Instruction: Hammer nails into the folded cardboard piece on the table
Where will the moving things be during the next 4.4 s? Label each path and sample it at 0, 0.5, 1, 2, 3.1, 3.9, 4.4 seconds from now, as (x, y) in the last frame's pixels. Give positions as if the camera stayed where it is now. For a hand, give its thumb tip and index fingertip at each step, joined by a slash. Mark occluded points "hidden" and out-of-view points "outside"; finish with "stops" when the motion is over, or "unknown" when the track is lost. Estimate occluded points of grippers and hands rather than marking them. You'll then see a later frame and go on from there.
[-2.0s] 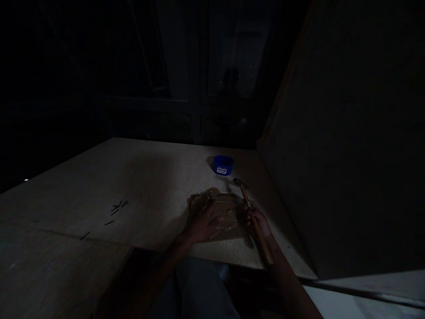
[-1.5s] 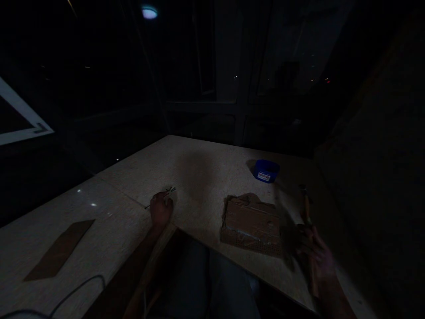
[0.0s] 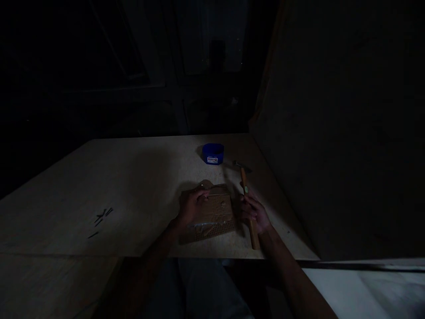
wooden-handled hammer: (248, 201) (235, 204) (233, 204) (233, 204) (235, 205) (225, 217) (227, 220)
thin metal nail: (206, 196) (214, 197) (208, 194) (209, 197) (209, 202) stops
left hand: (206, 194)/(211, 194) (210, 199)/(214, 198) (207, 194)/(208, 191) (209, 202)/(212, 201) stops
right hand: (245, 198)/(244, 191) (228, 207)/(228, 190) (227, 207)/(227, 191) (228, 207)/(227, 191) (226, 206)/(227, 190) (228, 229)/(224, 209) (227, 231)/(223, 210)

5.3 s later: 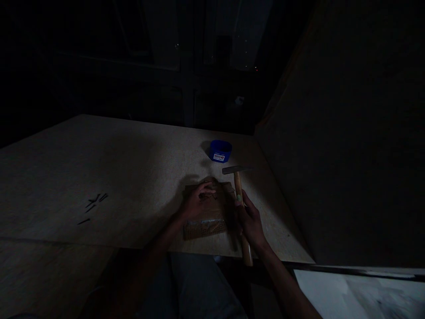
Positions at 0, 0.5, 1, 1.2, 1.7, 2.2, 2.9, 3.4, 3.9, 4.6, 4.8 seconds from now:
wooden-handled hammer: (241, 209) (251, 222) (240, 223) (245, 223) (246, 232) (248, 232) (240, 222) (249, 221) (241, 220) (240, 219) (236, 220)
thin metal nail: (84, 222) (84, 222) (92, 220) (96, 219) (212, 200) stops
left hand: (211, 199)/(213, 184) (128, 209)/(128, 200) (82, 224)/(90, 223) (100, 215)/(104, 217) (215, 202)/(210, 195) (213, 197)/(215, 191) stops
right hand: (236, 201)/(238, 189) (245, 216)/(245, 201) (233, 217)/(226, 209) (240, 220)/(232, 212) (241, 227)/(235, 219) (244, 224)/(236, 218) (235, 215)/(231, 216) (245, 221)/(236, 210) (239, 223)/(231, 212) (237, 221)/(229, 211) (233, 223)/(225, 213)

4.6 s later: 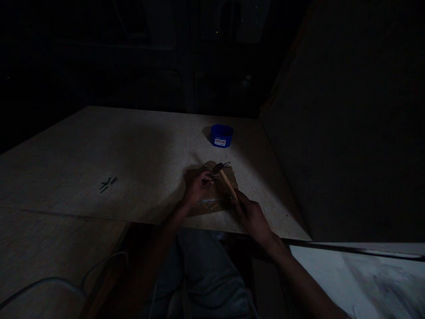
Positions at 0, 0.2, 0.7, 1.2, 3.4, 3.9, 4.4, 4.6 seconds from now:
wooden-handled hammer: (236, 198) (232, 200) (233, 199) (234, 198) (253, 212) (252, 213) (253, 209) (251, 208)
thin metal nail: hidden hidden hidden hidden (108, 184) (175, 181) (207, 178) (207, 179)
left hand: (212, 182)/(212, 174) (211, 183)/(213, 176) (211, 183)/(212, 177) (212, 184)/(213, 178) (109, 193)/(112, 194) (175, 175)/(175, 174) (209, 178)/(208, 177) (210, 179)/(210, 178)
right hand: (233, 201)/(226, 192) (229, 202)/(222, 194) (230, 200)/(223, 191) (231, 202)/(226, 194) (247, 205)/(239, 194) stops

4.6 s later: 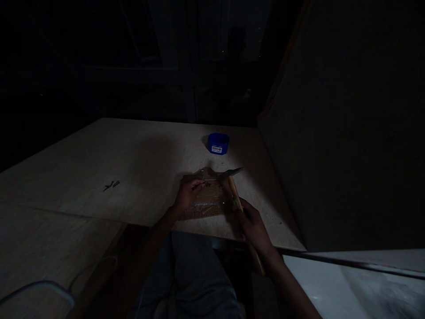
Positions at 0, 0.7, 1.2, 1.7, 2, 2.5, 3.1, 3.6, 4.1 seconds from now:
wooden-handled hammer: (241, 213) (234, 212) (234, 213) (235, 213) (232, 212) (224, 203) (219, 202) (223, 200) (231, 201)
right hand: (235, 206)/(230, 198) (230, 209)/(225, 203) (230, 209)/(225, 202) (230, 209)/(226, 203) (226, 208)/(223, 199) (219, 205)/(215, 195) (216, 206)/(211, 202) (220, 204)/(215, 196) (224, 193)/(223, 188)

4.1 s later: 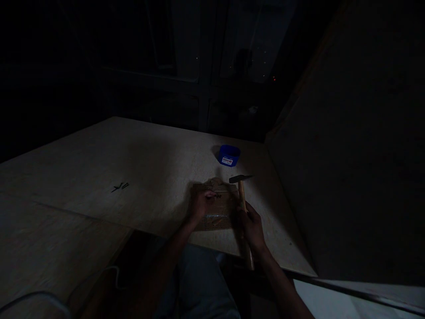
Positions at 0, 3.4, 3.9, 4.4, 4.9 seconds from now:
wooden-handled hammer: (244, 216) hidden hidden (255, 225) (254, 225)
thin metal nail: hidden (185, 192) (207, 191) (212, 194) (212, 195)
left hand: (214, 198)/(217, 196) (185, 197)/(185, 194) (208, 194)/(206, 193) (213, 194)/(213, 195) (212, 194)/(213, 195)

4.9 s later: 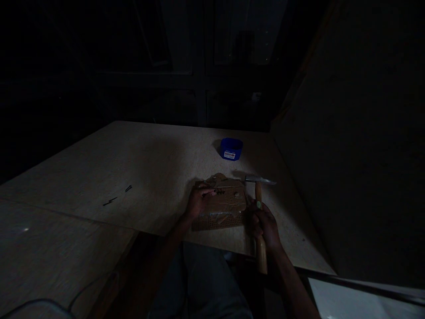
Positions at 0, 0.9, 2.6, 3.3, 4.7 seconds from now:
wooden-handled hammer: (260, 222) (253, 220) hidden (242, 217) (237, 215)
right hand: (253, 206)/(252, 204) (245, 207)/(242, 205) unknown

